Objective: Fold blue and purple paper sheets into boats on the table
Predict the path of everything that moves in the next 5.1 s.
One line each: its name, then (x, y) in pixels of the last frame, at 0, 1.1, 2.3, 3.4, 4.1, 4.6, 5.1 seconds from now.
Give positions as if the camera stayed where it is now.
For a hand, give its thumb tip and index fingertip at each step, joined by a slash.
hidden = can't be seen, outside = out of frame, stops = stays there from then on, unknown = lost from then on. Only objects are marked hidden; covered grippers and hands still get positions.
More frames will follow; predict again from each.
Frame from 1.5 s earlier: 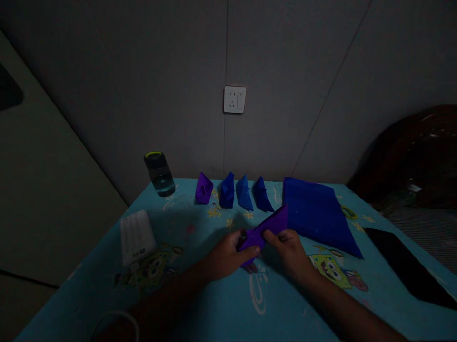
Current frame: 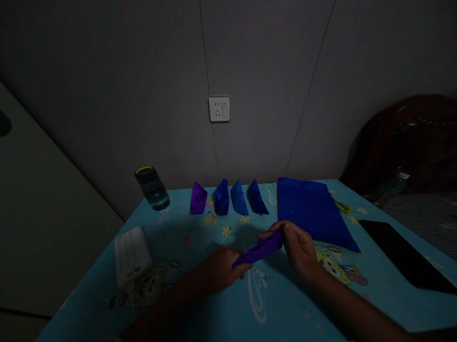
large purple paper boat: (261, 249) (244, 249) (252, 257) (218, 239) (186, 251) (191, 247) (191, 247)
left hand: (252, 266)/(245, 279) (245, 241)/(248, 249) (250, 246)/(254, 235) (200, 237)/(199, 225) (170, 277)/(173, 254) (202, 293)/(206, 274) (246, 295)/(255, 288)
right hand: (284, 224)/(268, 232) (250, 241)/(241, 226) (252, 236)/(248, 238) (230, 270)/(229, 269) (192, 293)/(191, 269) (291, 242)/(280, 236) (318, 230)/(311, 227)

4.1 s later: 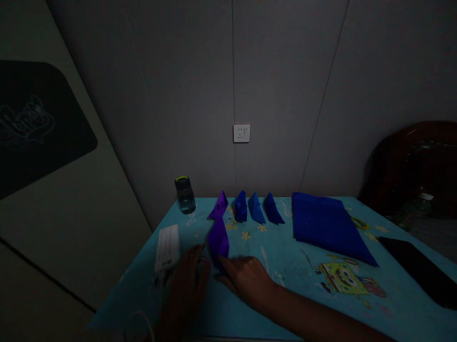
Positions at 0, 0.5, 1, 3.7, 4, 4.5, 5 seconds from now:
blue paper sheet: (326, 224) (326, 224) (324, 216) (283, 269) (286, 285) (271, 274) (274, 268)
left hand: (205, 263)/(206, 246) (231, 279)/(234, 263) (268, 282)/(275, 279) (287, 303)/(281, 274) (286, 324)/(285, 284) (276, 293)/(275, 273) (259, 279)/(265, 268)
right hand: (220, 282)/(219, 262) (307, 250)/(297, 244) (333, 241)/(326, 239) (316, 340)/(290, 315) (275, 262)/(263, 252) (276, 256)/(270, 247) (283, 250)/(283, 253)

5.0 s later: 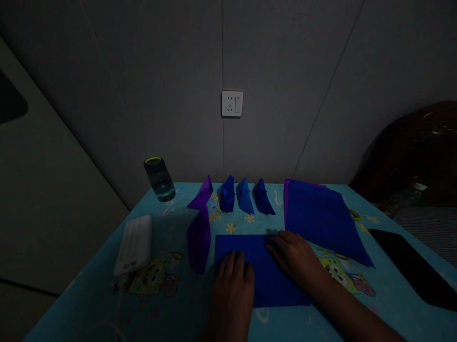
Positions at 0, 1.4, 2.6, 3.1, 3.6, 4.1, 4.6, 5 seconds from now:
left hand: (242, 277)/(249, 265) (262, 288)/(260, 266) (261, 289)/(261, 266) (261, 288)/(260, 265) (264, 290)/(260, 264) (264, 288)/(255, 257) (262, 286)/(259, 261) (257, 283)/(253, 258)
right hand: (271, 245)/(271, 248) (269, 247)/(262, 241) (269, 246)/(267, 236) (269, 247)/(266, 233) (272, 247)/(268, 230) (275, 279)/(256, 271) (281, 311)/(264, 286) (264, 261)/(253, 250)

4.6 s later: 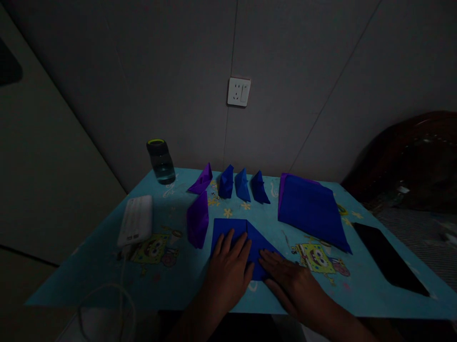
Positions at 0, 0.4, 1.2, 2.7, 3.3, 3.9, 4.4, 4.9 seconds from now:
blue paper sheet: (250, 249) (247, 248) (249, 250) (250, 257) (252, 256) (253, 257) (256, 257) (258, 257)
left hand: (254, 262)/(252, 241) (249, 259)/(247, 238) (237, 241)/(239, 215) (228, 254)/(247, 242) (250, 281)/(256, 254) (234, 259)/(250, 252) (245, 263)/(254, 255) (248, 262)/(252, 253)
right hand: (268, 282)/(255, 261) (256, 242)/(247, 232) (258, 248)/(248, 242) (259, 249)/(248, 241) (266, 292)/(256, 255) (276, 262)/(270, 266) (269, 251)/(265, 244) (274, 253)/(271, 245)

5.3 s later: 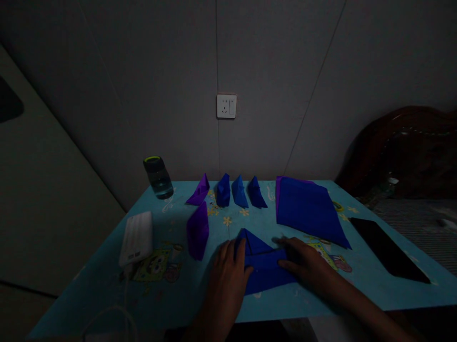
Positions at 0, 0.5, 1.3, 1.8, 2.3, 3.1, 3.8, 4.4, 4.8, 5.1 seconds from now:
blue paper sheet: (258, 262) (263, 262) (255, 255) (256, 259) (252, 259) (264, 268) (265, 268) (260, 266) (264, 280) (263, 272)
left hand: (245, 266)/(244, 240) (236, 260)/(253, 241) (269, 292)/(266, 271) (261, 283)/(265, 274) (283, 311)/(284, 292) (243, 296)/(253, 291) (249, 295)/(252, 293) (223, 276)/(236, 272) (244, 318)/(240, 282) (236, 295)/(240, 289)
right hand: (280, 260)/(274, 241) (289, 255)/(287, 255) (286, 294)/(279, 292) (283, 285)/(280, 274) (293, 296)/(281, 285) (278, 273)/(267, 264) (282, 241)/(285, 244) (293, 279)/(281, 256) (313, 321)/(293, 281) (307, 287)/(296, 283)

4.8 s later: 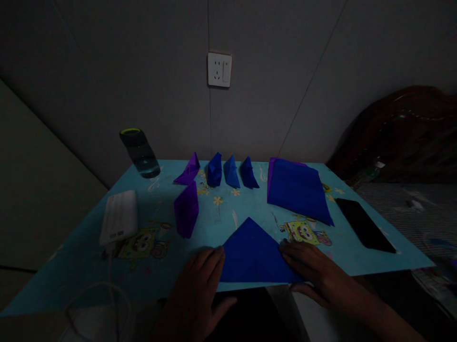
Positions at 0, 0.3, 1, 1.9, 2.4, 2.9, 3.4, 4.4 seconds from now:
blue paper sheet: (251, 255) (251, 248) (253, 252) (252, 233) (252, 236) (260, 242) (263, 245) (257, 220)
left hand: (231, 287)/(228, 257) (224, 268)/(228, 263) (227, 272)/(233, 257) (225, 240)/(221, 228) (226, 242)/(231, 245) (235, 261)/(242, 264) unknown
right hand: (293, 287)/(279, 255) (292, 259)/(282, 256) (290, 277)/(278, 258) (274, 203)/(275, 200) (278, 204)/(269, 197) (278, 204)/(274, 203) (274, 205)/(271, 205) (290, 205)/(283, 197)

